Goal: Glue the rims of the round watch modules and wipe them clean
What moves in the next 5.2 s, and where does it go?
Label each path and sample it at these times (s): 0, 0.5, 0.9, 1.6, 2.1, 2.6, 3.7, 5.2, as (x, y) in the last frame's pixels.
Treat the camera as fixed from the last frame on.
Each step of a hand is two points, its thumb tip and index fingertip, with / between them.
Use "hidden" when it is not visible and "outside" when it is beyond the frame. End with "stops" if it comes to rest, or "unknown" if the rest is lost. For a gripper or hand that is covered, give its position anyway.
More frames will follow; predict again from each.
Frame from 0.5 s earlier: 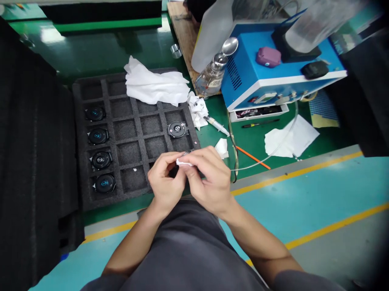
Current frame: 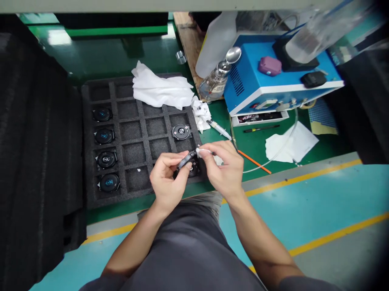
round black watch module: (187, 159) (186, 162) (174, 154) (173, 158) (174, 153) (175, 152) (167, 158) (184, 160)
small folded white wipe: (202, 152) (198, 151) (211, 111) hidden hidden hidden hidden hidden
large white cloth: (160, 89) (160, 89) (160, 89) (160, 89) (160, 89) (160, 89) hidden (151, 93)
small crumpled white tissue: (219, 160) (219, 160) (219, 160) (219, 160) (219, 160) (219, 160) (219, 160) (216, 151)
left hand: (192, 163)/(182, 164) (189, 161)/(175, 161) (179, 156)/(168, 152) (179, 159)/(170, 154) (180, 153)/(166, 148) (180, 152)/(171, 145) (170, 158)/(166, 151) (190, 162)/(184, 155)
right hand: (203, 150)/(198, 152) (197, 152)/(194, 153) (205, 110)/(204, 109) (164, 55)/(176, 73) (246, 94)/(243, 90) (206, 108)/(199, 105) unknown

